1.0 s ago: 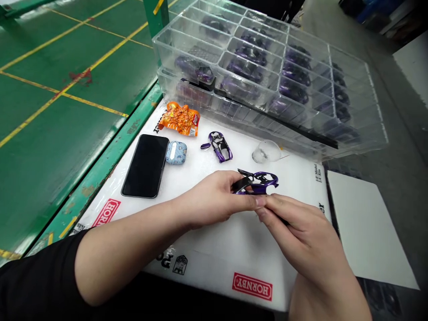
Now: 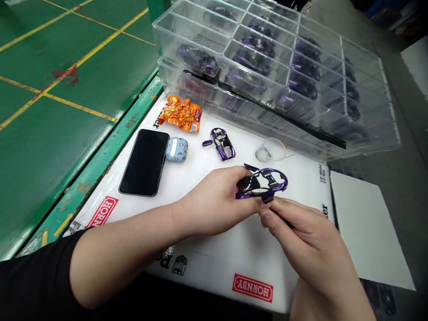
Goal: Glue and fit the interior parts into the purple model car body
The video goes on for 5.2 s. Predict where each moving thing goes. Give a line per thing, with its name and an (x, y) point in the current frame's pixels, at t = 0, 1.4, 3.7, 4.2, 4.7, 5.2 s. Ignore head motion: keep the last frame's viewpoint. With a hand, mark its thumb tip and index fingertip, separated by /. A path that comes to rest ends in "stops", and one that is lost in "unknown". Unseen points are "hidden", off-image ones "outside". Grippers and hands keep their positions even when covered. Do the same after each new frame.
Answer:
purple model car body with open doors: (263, 183) (270, 186) hidden hidden hidden (251, 166)
metal pick tool: (285, 221) hidden (257, 193) (255, 192) (253, 190) (253, 194)
left hand: (275, 209)/(258, 197) (274, 212)/(268, 197) unknown
right hand: (259, 208)/(247, 212) (261, 220)/(250, 214) (245, 201)/(247, 197) unknown

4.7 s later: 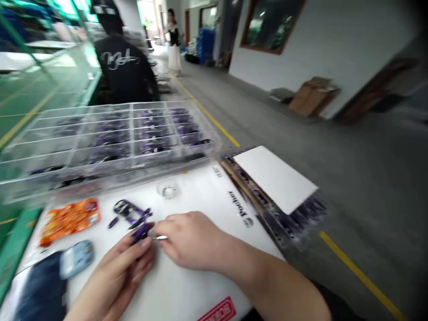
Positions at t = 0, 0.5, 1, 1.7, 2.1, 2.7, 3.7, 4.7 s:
purple model car body with open doors: hidden (134, 231) (133, 232) (136, 233) (135, 236) (136, 239) (138, 238) (144, 235)
metal pick tool: (161, 238) (152, 244) (153, 243) (154, 246) (153, 248) (149, 253) (145, 260) hidden
right hand: (155, 243)/(151, 239) (156, 244)/(156, 253) (155, 240)/(146, 247) (157, 242)/(151, 252) (154, 244)/(156, 259) (154, 249)/(155, 267) (152, 253)/(169, 265) (155, 254)/(175, 261)

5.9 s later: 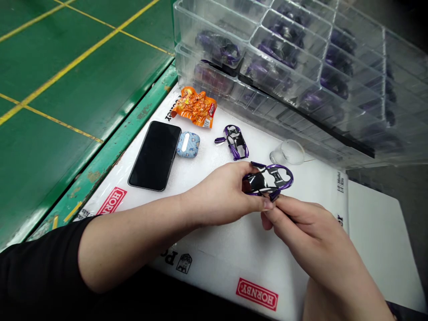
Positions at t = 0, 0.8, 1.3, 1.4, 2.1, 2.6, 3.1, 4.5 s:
purple model car body with open doors: (269, 180) (269, 179) (279, 169) (282, 169) (298, 194) (297, 186) (288, 183) (312, 215)
metal pick tool: hidden hidden (306, 213) (303, 217) (301, 223) stops
left hand: (277, 213)/(270, 190) (282, 215)/(270, 189) (316, 219)/(272, 187) (312, 214)/(281, 185) (307, 230)/(308, 227) (303, 209)/(280, 198) (289, 198)/(273, 187) (308, 170)/(278, 195)
right hand: (262, 205)/(269, 229) (264, 205)/(270, 230) (282, 208)/(277, 220) (283, 210)/(278, 220) (308, 195)/(301, 185) (326, 191)/(313, 184) (308, 192)/(307, 185) (389, 192)/(324, 198)

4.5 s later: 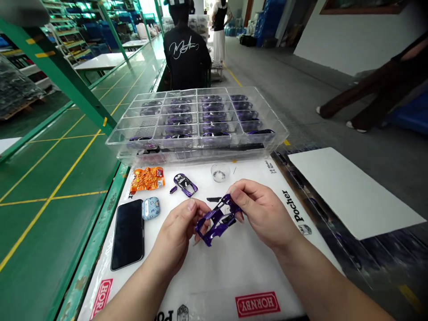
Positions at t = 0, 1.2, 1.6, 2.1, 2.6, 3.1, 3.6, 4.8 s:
purple model car body with open doors: (218, 218) (207, 199) (214, 204) (225, 211) (212, 199) (210, 199) (213, 200) (216, 201)
wooden toothpick: (235, 171) (235, 171) (235, 171) (235, 171) (235, 171) (235, 171) (235, 171) (222, 171)
left hand: (197, 198)/(208, 214) (218, 210)/(211, 212) (224, 220)/(217, 216) (232, 230)/(224, 221) (225, 210)/(214, 207) (216, 206)/(214, 209) (220, 209)/(217, 210) (225, 213)/(224, 211)
right hand: (226, 191)/(227, 202) (244, 169)/(243, 176) (235, 175)/(242, 180) (234, 174)/(239, 176) (239, 157)/(234, 158) (236, 168)/(233, 169) (238, 167)/(236, 170) (225, 169)/(224, 171)

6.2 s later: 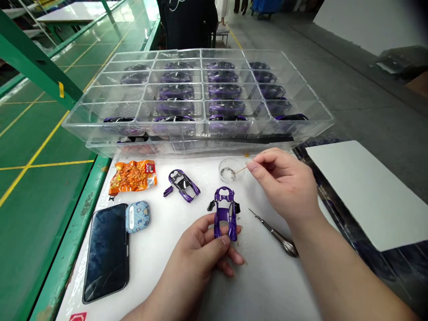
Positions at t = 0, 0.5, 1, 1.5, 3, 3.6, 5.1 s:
purple model car body with open doors: (225, 214) (222, 211) (218, 211) stops
wooden toothpick: (241, 169) (236, 191) (232, 190) (232, 191) (231, 192) (232, 192) (240, 168)
left hand: (238, 232)/(235, 222) (233, 230)/(230, 223) (231, 227)/(229, 221) (230, 227)/(228, 220) (230, 226)/(231, 222) (230, 225)/(231, 221) (226, 223)/(222, 220)
right hand: (247, 164)/(248, 168) (239, 179)/(245, 185) (236, 180)/(241, 184) (236, 181)/(239, 186) (235, 184)/(239, 189) (235, 183)/(239, 188) (246, 161)/(245, 165)

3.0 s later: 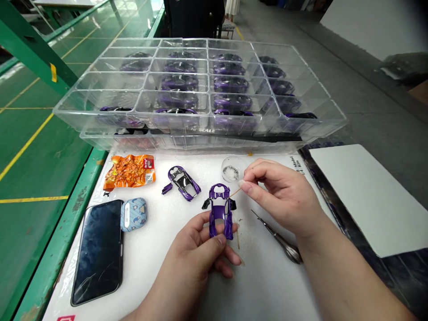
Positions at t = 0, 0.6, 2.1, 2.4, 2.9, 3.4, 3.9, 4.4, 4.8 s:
wooden toothpick: (235, 192) (236, 192) (245, 167) (246, 169) (236, 185) (234, 187) stops
left hand: (232, 228)/(232, 223) (232, 227)/(232, 222) (228, 225)/(223, 221) stops
right hand: (240, 183)/(244, 189) (239, 183)/(244, 189) (252, 160)/(250, 164) (257, 159)/(257, 160) (245, 175)/(246, 179) (242, 179)/(242, 184) stops

